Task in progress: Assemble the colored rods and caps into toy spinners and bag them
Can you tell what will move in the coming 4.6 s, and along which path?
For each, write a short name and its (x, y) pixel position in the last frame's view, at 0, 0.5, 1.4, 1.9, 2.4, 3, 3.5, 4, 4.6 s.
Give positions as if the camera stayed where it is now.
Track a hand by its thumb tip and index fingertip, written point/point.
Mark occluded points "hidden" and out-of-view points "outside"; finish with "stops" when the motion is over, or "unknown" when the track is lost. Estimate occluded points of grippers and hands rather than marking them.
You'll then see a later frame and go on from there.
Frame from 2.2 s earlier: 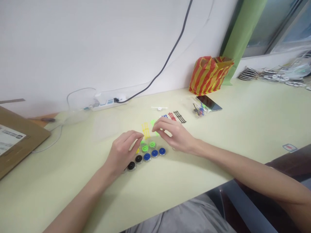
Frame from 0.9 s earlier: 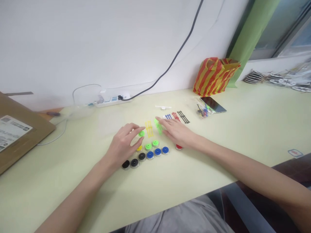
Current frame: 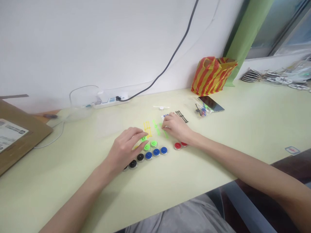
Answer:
green round cap: (144, 138) (142, 137) (150, 145) (148, 144) (152, 147) (136, 133) (143, 137) (144, 138) (146, 140)
green plastic rod: (162, 128) (159, 131) (142, 142) (140, 143) (142, 146) (129, 136) (141, 143) (146, 139) (147, 141)
left hand: (146, 141)/(149, 137) (146, 140)/(145, 137) (158, 149)/(149, 150) (156, 146)/(150, 150) (154, 150)/(153, 154) (146, 136)/(136, 134) (146, 139)/(143, 135) (147, 141)/(146, 137) (150, 144)/(152, 140)
right hand: (165, 127)/(164, 132) (165, 125)/(161, 129) (157, 142)/(152, 144) (158, 143)/(151, 145) (161, 142)/(150, 148) (166, 139)/(150, 139) (165, 138)/(155, 142) (163, 138)/(151, 138) (153, 145)/(148, 143)

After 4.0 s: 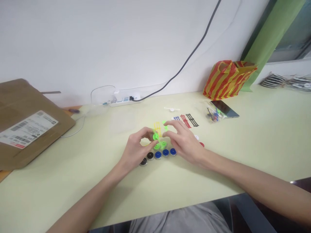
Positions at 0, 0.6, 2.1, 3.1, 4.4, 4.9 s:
green round cap: (156, 137) (158, 139) (171, 105) (174, 107) stops
green plastic rod: (157, 138) (158, 140) (172, 105) stops
red round cap: (186, 148) (186, 148) (186, 148) (186, 148) (181, 144) (144, 130)
left hand: (159, 140)/(157, 136) (161, 143)/(163, 139) (149, 142)/(159, 141) (149, 140)/(157, 140) (156, 142)/(164, 142) (150, 135)/(149, 135)
right hand: (174, 138)/(162, 137) (164, 144)/(159, 141) (174, 103)/(170, 103) (181, 103)/(178, 105) (180, 146)/(183, 146) (142, 130)/(148, 130)

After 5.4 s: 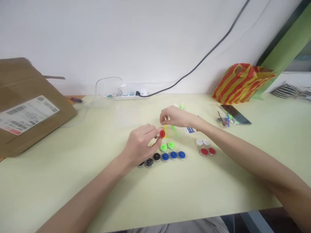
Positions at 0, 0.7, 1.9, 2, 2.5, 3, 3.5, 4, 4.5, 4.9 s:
red round cap: (162, 134) (160, 132) (178, 143) (178, 143) (179, 146) (179, 145) (178, 145) (177, 142) (177, 142) (170, 138)
yellow plastic rod: hidden (164, 128) (181, 129) (178, 133) (173, 145) (173, 142) (172, 142) (178, 141) (173, 140) (169, 135)
left hand: (160, 135)/(164, 136) (158, 135)/(160, 135) (173, 147)/(173, 150) (174, 147)/(170, 153) (177, 151)/(174, 154) (175, 149)/(170, 155) (172, 147)/(169, 154) (171, 145)/(168, 151) (172, 145)/(168, 151) (164, 139)/(164, 144)
right hand: (163, 124)/(162, 126) (168, 126)/(167, 127) (187, 135)/(188, 134) (183, 139)/(184, 136) (181, 146)/(180, 145) (181, 143)/(179, 143) (181, 142)/(179, 142) (181, 148)/(175, 140) (180, 152)/(175, 141) (184, 142)/(177, 135)

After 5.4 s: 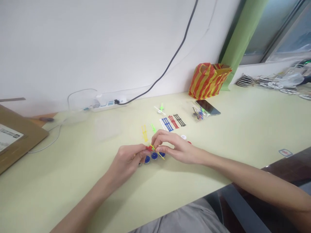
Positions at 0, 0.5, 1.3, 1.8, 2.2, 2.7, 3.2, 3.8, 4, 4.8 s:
red round cap: (149, 148) (151, 148) (151, 149) (148, 152) (135, 136) (134, 136) (134, 137) (139, 139) (140, 141) (133, 137)
yellow plastic rod: (156, 151) (150, 145) (153, 150) (175, 144) (153, 117) (146, 128) (145, 130) (141, 133) hidden hidden
left hand: (146, 150)/(148, 161) (145, 151)/(150, 159) (156, 156)/(152, 157) (148, 154)/(146, 159) (136, 138)/(136, 135) (135, 139)/(135, 137) (136, 139)/(135, 137) (142, 143)/(139, 140) (145, 145)/(140, 142) (137, 140)/(135, 143)
right hand: (155, 150)/(156, 154) (154, 150)/(147, 147) (154, 156)/(158, 152) (177, 148)/(175, 144) (149, 120)/(157, 121) (142, 123)/(145, 123) (146, 127)/(148, 125) (145, 124)/(144, 125) (143, 138)/(141, 142) (133, 136)/(133, 136)

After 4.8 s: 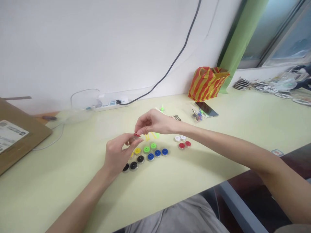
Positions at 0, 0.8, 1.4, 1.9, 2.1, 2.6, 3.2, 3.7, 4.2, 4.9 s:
red round cap: (137, 135) (140, 135) (144, 137) (144, 137) (145, 138) (147, 140) (148, 141) (153, 142) (151, 143) (154, 146)
red plastic rod: (177, 121) (177, 121) (174, 121) (176, 118) (176, 110) (165, 127) (156, 136) (149, 138) (147, 138) (151, 143)
left hand: (140, 138)/(138, 141) (142, 139)/(142, 138) (146, 140)/(145, 138) (145, 141)/(145, 139) (146, 141)/(146, 140) (148, 143)/(147, 142) (148, 144)/(148, 143) (154, 147)/(156, 147) (154, 147)/(157, 148) (154, 149)/(154, 150)
right hand: (137, 134)/(137, 134) (163, 110)/(159, 112) (175, 120)/(174, 121) (176, 116)/(176, 118) (177, 112)/(179, 114) (164, 125)/(166, 128) (159, 134)/(161, 134) (155, 142)/(156, 141) (156, 143)/(154, 142) (154, 148)/(153, 146)

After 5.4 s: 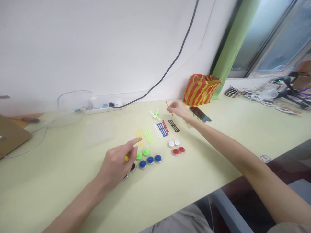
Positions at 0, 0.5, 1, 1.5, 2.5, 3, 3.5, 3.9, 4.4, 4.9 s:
red round cap: (170, 109) (165, 112) stops
red plastic rod: (169, 108) (165, 111) stops
blue round cap: (158, 159) (158, 159) (158, 159) (158, 159) (158, 159) (162, 157) (150, 154) (143, 151) (137, 148) (134, 147)
left hand: (136, 149)/(142, 141) (135, 149)/(142, 142) (135, 149)/(143, 142) (132, 150)/(138, 148) (145, 160)/(149, 153) (146, 164)/(150, 155) (153, 159)/(154, 154) (143, 155)/(146, 151) (137, 152)/(140, 147) (134, 150)/(138, 144)
right hand: (169, 109)/(169, 109) (165, 112)/(165, 113) (169, 120)/(167, 120) (172, 135)/(173, 136) (167, 136)/(163, 136) (161, 157)/(161, 160) (154, 157)/(151, 158) (160, 145)/(150, 146) (167, 127)/(163, 127) (165, 129)/(164, 131)

